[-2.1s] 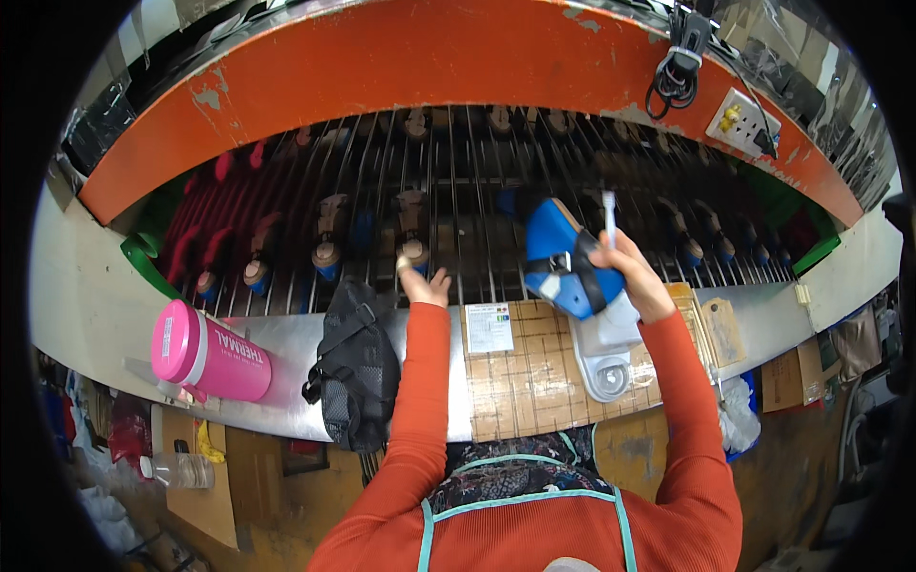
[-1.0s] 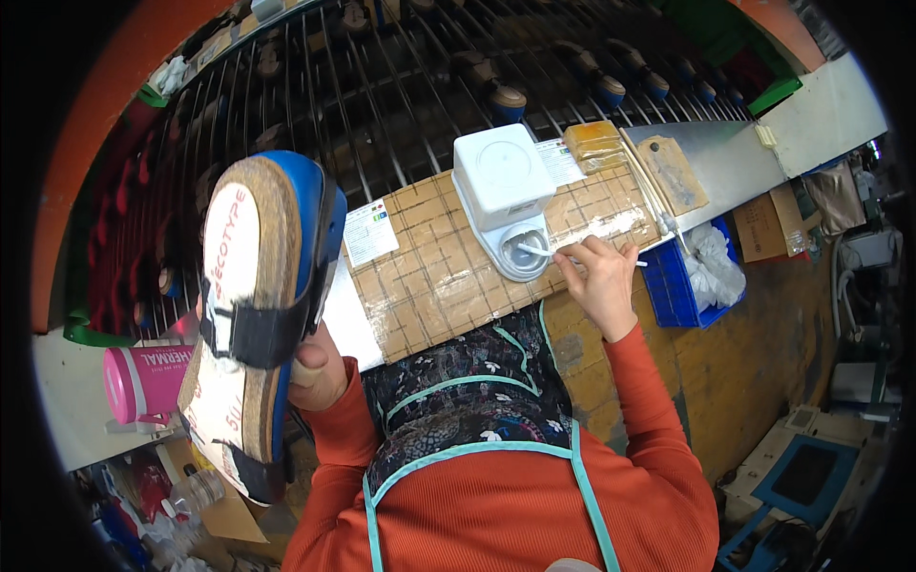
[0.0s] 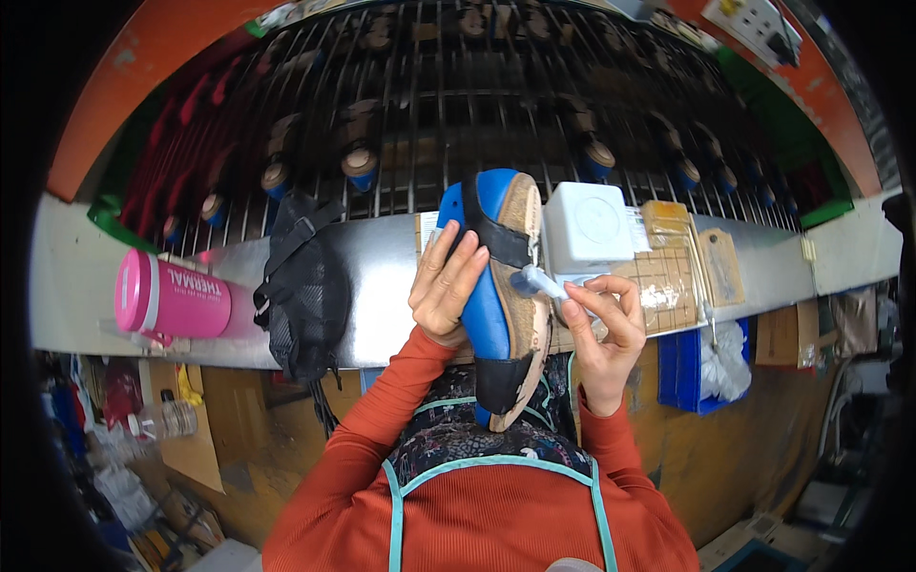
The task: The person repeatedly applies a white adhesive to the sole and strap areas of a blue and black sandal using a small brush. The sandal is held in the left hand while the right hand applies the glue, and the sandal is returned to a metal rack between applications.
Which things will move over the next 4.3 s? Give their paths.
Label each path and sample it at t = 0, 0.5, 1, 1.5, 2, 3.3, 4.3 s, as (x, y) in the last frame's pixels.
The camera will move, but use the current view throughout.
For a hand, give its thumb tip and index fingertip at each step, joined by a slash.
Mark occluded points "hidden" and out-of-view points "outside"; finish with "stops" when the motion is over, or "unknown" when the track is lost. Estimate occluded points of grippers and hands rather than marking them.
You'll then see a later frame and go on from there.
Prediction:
blue and black sandal on a last: (498, 297) (486, 297) (488, 294) (491, 282) (479, 271) (452, 266) (449, 239)
small white glue brush: (555, 290) (554, 224) (545, 254) (553, 267) (554, 253) (516, 271) (532, 269)
left hand: (486, 270)/(485, 248) (475, 279)/(477, 263) (473, 271)/(477, 256) (478, 256)/(483, 236) (467, 242)/(457, 220) (442, 249)/(449, 232) (434, 214)/(418, 183)
right hand: (564, 302)/(571, 281) (563, 247)/(572, 227) (559, 268)/(561, 249) (574, 263)/(576, 241) (567, 276)/(570, 258) (533, 285)/(535, 265) (544, 292)/(547, 274)

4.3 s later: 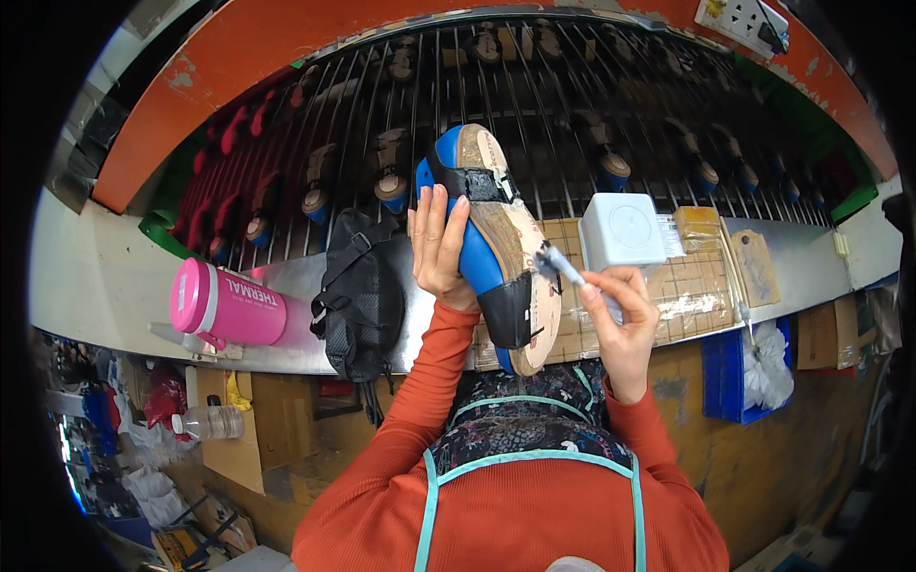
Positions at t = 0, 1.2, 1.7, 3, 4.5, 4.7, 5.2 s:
blue and black sandal on a last: (494, 246) (495, 233) (493, 230) (520, 250) (547, 324) (511, 316) (426, 315)
small white glue brush: (570, 272) (564, 292) (562, 281) (566, 267) (580, 285) (638, 313) (646, 315)
left hand: (479, 225)/(464, 197) (476, 212)/(467, 179) (476, 219)/(460, 177) (503, 244)/(488, 207) (540, 396)/(576, 347) (511, 384)/(538, 296) (374, 281)/(461, 262)
right hand: (582, 292)/(583, 276) (574, 303)/(575, 288) (574, 292)/(572, 277) (574, 278)/(573, 260) (595, 292)/(592, 278) (643, 320)/(644, 309) (656, 320)/(657, 317)

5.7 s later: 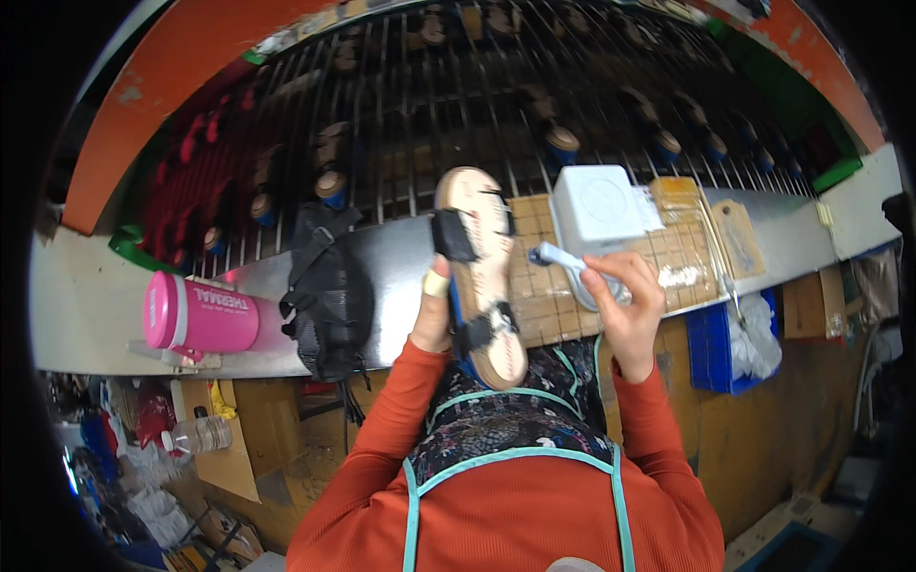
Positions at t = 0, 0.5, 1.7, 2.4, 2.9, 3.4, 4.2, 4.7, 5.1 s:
blue and black sandal on a last: (479, 275) (478, 286) (490, 273) (470, 280) (459, 266) (452, 250) (442, 260) (445, 264) (466, 281)
small white glue brush: (570, 262) (513, 244) (537, 247) (503, 242) (507, 275) (513, 299) (516, 307) (510, 305) (509, 312)
left hand: (429, 256)/(476, 239) (459, 292)/(479, 268) (444, 231)/(500, 229) (434, 250)/(473, 254) (423, 234)/(463, 242) (413, 213)/(452, 222) (401, 222)/(436, 222) (402, 217)/(440, 218) (423, 215)/(475, 219)
right hand: (584, 279)/(587, 267) (533, 263)/(537, 242) (559, 250)/(561, 231) (528, 260)/(528, 241) (523, 285)/(523, 269) (532, 306)/(531, 290) (535, 314)/(533, 300) (527, 311)/(526, 293) (528, 309)/(521, 293)

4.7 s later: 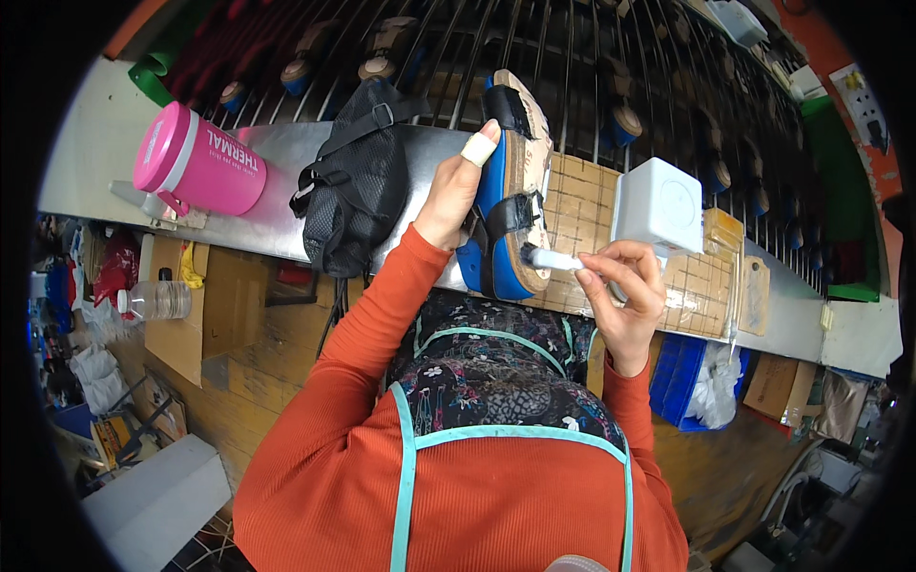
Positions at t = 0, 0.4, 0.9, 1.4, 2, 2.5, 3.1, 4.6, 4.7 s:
blue and black sandal on a last: (508, 193) (520, 218) (519, 289) (534, 327) (531, 244) (551, 193) (487, 89) (544, 75) (544, 75)
small white glue brush: (563, 262) (565, 268) (531, 281) (531, 299) (574, 210) (653, 142) (655, 178) (666, 155) (669, 167)
blue and black sandal on a last: (624, 110) (624, 110) (624, 110) (624, 110) (624, 110) (624, 110) (624, 110) (541, 179) (546, 193)
left hand: (491, 126)/(516, 146) (511, 134)/(550, 162) (539, 242)/(575, 280) (561, 289)/(591, 362) (519, 168)/(579, 201) (510, 144)/(566, 148) (448, 70)/(495, 78) (522, 176)/(574, 166) (522, 193)/(571, 176)
right hand: (575, 274)/(584, 256) (582, 273)/(587, 255) (557, 276)/(550, 254) (554, 291)/(543, 274) (601, 235)/(602, 218) (656, 180)/(668, 166) (661, 189)/(667, 178) (601, 220)/(639, 185) (613, 232)/(643, 204)

